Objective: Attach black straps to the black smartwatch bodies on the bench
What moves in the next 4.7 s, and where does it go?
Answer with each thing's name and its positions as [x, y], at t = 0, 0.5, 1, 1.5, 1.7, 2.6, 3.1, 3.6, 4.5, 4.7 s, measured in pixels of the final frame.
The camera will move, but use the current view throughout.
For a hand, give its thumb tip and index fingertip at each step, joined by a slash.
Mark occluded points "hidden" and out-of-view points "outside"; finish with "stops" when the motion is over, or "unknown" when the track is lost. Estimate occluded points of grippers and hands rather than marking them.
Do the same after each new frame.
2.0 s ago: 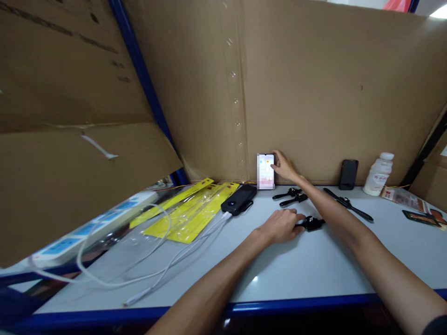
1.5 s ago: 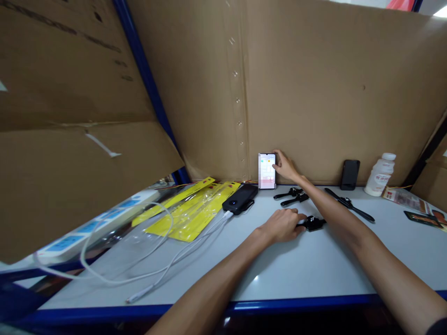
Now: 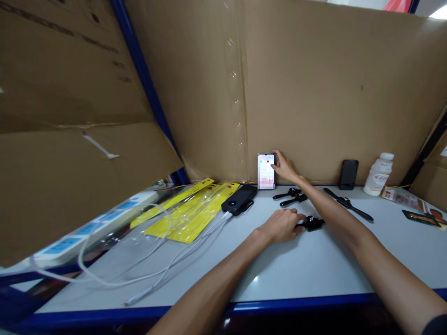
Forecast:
right hand: [273, 166]/[271, 154] [272, 166]/[272, 154] [269, 164]/[271, 154] [303, 180]/[308, 190] [310, 195]/[311, 205] [279, 189]/[265, 183] [278, 190]/[264, 184] [292, 188]/[286, 185] [290, 179]/[276, 162] [291, 183]/[276, 168]

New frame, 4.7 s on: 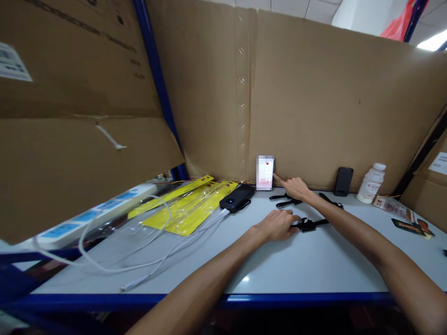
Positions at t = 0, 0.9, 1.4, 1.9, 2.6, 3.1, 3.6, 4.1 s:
left hand: [296, 230]/[299, 223] [295, 228]/[300, 220] [303, 219]/[296, 226] [293, 215]/[289, 214] [291, 227]/[297, 221] stops
right hand: [288, 186]/[274, 171] [308, 191]/[307, 203] [307, 193]/[304, 206] [305, 207]/[309, 215] [312, 219]/[303, 223] [313, 220]/[302, 222] [312, 219]/[303, 222] [300, 225]/[299, 218]

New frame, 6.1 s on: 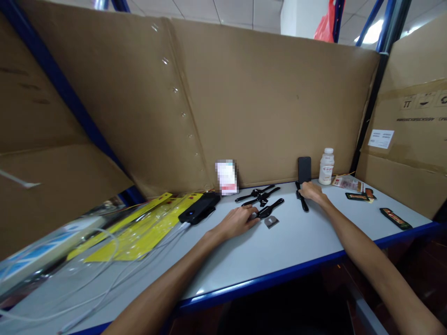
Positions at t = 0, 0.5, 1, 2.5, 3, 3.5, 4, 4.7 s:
black smartwatch with strap: [265, 212] [259, 207] [256, 208] [258, 204] stops
black smartwatch with strap: [300, 195] [298, 194] [296, 203] [265, 213] stops
left hand: [258, 219]/[257, 217] [248, 219]/[253, 218] [247, 214]/[251, 213] [257, 220]/[260, 217] stops
right hand: [300, 192]/[303, 192] [297, 197]/[302, 196] [302, 208]/[293, 202] [268, 208]/[266, 206] [263, 208]/[270, 208] stops

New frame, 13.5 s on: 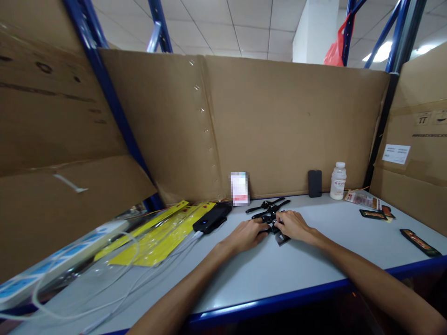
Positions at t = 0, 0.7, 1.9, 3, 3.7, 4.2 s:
left hand: [264, 234]/[270, 231] [264, 234]/[269, 231] [264, 233]/[270, 230] [266, 234]/[272, 230] [262, 219]/[265, 211] [261, 217]/[262, 221]
right hand: [278, 223]/[278, 223] [277, 223]/[275, 221] [276, 222]/[277, 222] [280, 223]/[280, 223] [285, 202]/[290, 199] [285, 202]/[290, 199]

